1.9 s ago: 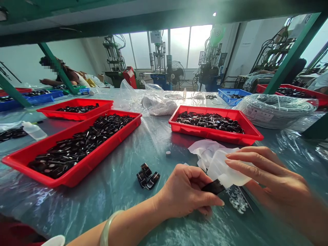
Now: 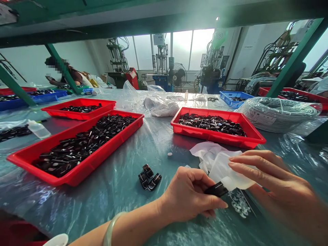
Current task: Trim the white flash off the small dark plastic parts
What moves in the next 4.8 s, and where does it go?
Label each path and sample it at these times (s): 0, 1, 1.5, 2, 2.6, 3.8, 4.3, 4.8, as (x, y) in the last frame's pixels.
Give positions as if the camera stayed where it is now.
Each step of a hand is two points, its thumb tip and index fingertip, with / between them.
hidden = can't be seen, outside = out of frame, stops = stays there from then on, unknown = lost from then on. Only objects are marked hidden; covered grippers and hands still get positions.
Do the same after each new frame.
translucent white squeeze bottle: (238, 177) (257, 154) (265, 156) (264, 159) stops
small glossy black plastic part: (217, 191) (205, 173) (200, 167) (187, 152) (196, 162) (210, 183) (210, 187) (210, 182)
small white plastic insert: hidden hidden hidden hidden hidden (212, 176) (212, 180) (214, 183)
left hand: (238, 210)/(215, 194) (224, 183)/(206, 177) (213, 174)/(202, 170) (198, 157)/(191, 155) (210, 169)/(200, 167) (226, 195)/(211, 188) (225, 199)/(211, 193) (226, 195)/(212, 189)
right hand: (249, 176)/(231, 169) (241, 154)/(247, 151) (247, 157)/(256, 156) unknown

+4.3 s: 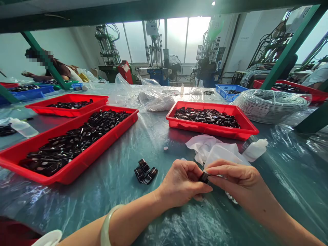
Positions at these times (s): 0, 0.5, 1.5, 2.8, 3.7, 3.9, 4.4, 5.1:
small glossy black plastic part: (204, 178) (204, 173) (208, 184) (205, 178) (204, 126) hidden hidden hidden
small glossy black plastic part: (144, 165) (144, 165) (144, 165) (144, 165) (144, 165) (144, 165) (144, 165) (165, 156)
small white plastic insert: (206, 172) (208, 174) (212, 179) (207, 172) hidden hidden hidden hidden
left hand: (218, 188)/(205, 183) (219, 185)/(205, 180) (217, 199)/(207, 190) (217, 189)/(205, 183) (215, 130)/(207, 129) (213, 104)/(202, 102) (144, 156)/(153, 155) (162, 156)/(160, 158)
right hand: (209, 178)/(204, 178) (220, 168)/(215, 172) (215, 174)/(214, 181) (210, 175)/(208, 181) (213, 168)/(202, 158) (211, 170)/(201, 160) (210, 174)/(200, 169) (207, 176)/(197, 167)

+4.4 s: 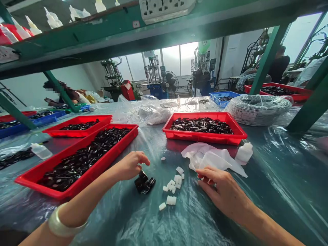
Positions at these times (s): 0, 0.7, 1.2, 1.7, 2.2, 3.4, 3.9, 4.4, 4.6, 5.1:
translucent white squeeze bottle: (244, 154) (244, 154) (244, 154) (244, 154) (242, 150) (234, 153) stops
small glossy black plastic part: (143, 176) (161, 166) (196, 167) (188, 166) (189, 169) (189, 167) (188, 167) (188, 168) (189, 170) (196, 179)
metal tweezers: hidden hidden hidden (227, 186) (227, 186) (230, 188) (225, 178) (234, 181) (223, 167) (226, 156)
left hand: (143, 168)/(152, 167) (159, 167)/(158, 169) (201, 170)/(201, 179) (192, 163)/(195, 171) (187, 159)/(196, 171) (187, 158)/(197, 169) (187, 157)/(197, 169) (188, 157)/(195, 169) (190, 163)/(198, 172) (197, 174)/(203, 182)
right hand: (201, 180)/(193, 177) (198, 182)/(191, 174) (195, 178)/(188, 180) (230, 147)/(261, 132) (234, 149)/(236, 146) (226, 179)/(233, 185) (232, 182)/(240, 185) (224, 170)/(235, 177) (219, 154)/(223, 169) (220, 156)/(223, 156)

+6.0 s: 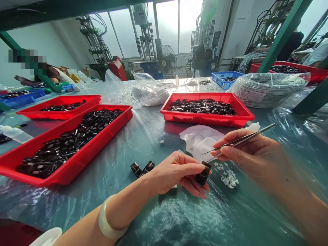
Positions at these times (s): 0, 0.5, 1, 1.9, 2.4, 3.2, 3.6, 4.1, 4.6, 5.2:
small glossy black plastic part: (203, 174) (204, 179) (204, 180) (200, 173) (198, 170) (197, 166) (201, 169) (201, 172) stops
metal tweezers: (239, 141) (237, 143) (240, 142) (253, 146) (266, 159) (248, 144) (240, 141) (230, 145) (227, 144) (227, 144)
left hand: (206, 167)/(212, 178) (209, 171)/(214, 185) (206, 171)/(215, 185) (201, 162)/(211, 177) (200, 160)/(209, 174) (198, 157)/(209, 167) (204, 161)/(213, 170) (207, 165)/(215, 175) stops
right hand: (221, 148)/(225, 142) (224, 150)/(227, 144) (225, 149)/(230, 146) (217, 158)/(213, 152) (218, 161)/(215, 157) (215, 153)/(212, 151) (219, 148)/(220, 149) (216, 152)/(214, 154) (211, 154)/(216, 152) (208, 155)/(215, 154)

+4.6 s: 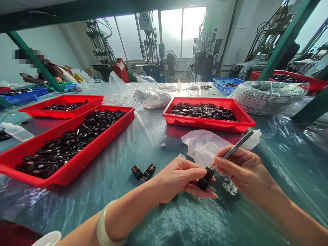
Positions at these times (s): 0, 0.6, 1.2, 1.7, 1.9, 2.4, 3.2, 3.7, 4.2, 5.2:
small glossy black plastic part: (206, 179) (205, 178) (206, 180) (206, 180) (206, 180) (195, 164) (190, 158) (196, 172) (209, 183) (211, 196)
metal tweezers: (233, 150) (234, 150) (233, 150) (232, 150) (233, 150) (226, 155) (206, 174) (215, 170) (229, 166) (229, 159)
left hand: (213, 170)/(219, 182) (213, 170)/(219, 182) (215, 171)/(219, 182) (213, 171)/(219, 182) (212, 172)/(219, 182) (200, 155)/(206, 165) (195, 150)/(203, 160) (202, 164)/(212, 174) (215, 180)/(225, 188) (225, 209)/(233, 197)
right hand: (214, 160)/(219, 157) (212, 160)/(218, 160) (212, 160)/(217, 160) (211, 162)/(215, 162) (210, 160)/(215, 161) (213, 164)/(223, 175) (206, 173)/(214, 184) (208, 171)/(214, 182) (214, 169)/(221, 183) (229, 164)/(234, 170)

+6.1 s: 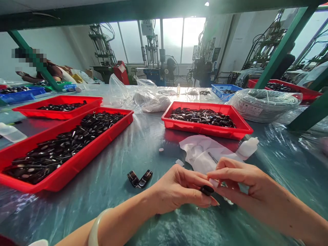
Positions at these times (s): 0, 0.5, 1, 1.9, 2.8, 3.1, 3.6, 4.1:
small glossy black plastic part: (207, 191) (208, 191) (208, 196) (206, 185) (203, 187) (201, 183) (198, 178) (198, 177)
small white plastic insert: (214, 182) (216, 178) (219, 192) (207, 180) hidden hidden hidden hidden
left hand: (213, 203)/(220, 189) (217, 204)/(226, 191) (219, 210)/(232, 191) (217, 197)/(220, 196) (203, 169)/(215, 192) (201, 167)/(214, 187) (202, 170)/(210, 180) (205, 182)/(211, 179)
right hand: (217, 187)/(208, 189) (220, 179)/(217, 185) (224, 195)/(221, 196) (215, 186)/(208, 189) (218, 162)/(213, 169) (218, 159)/(215, 160) (236, 146)/(245, 133) unknown

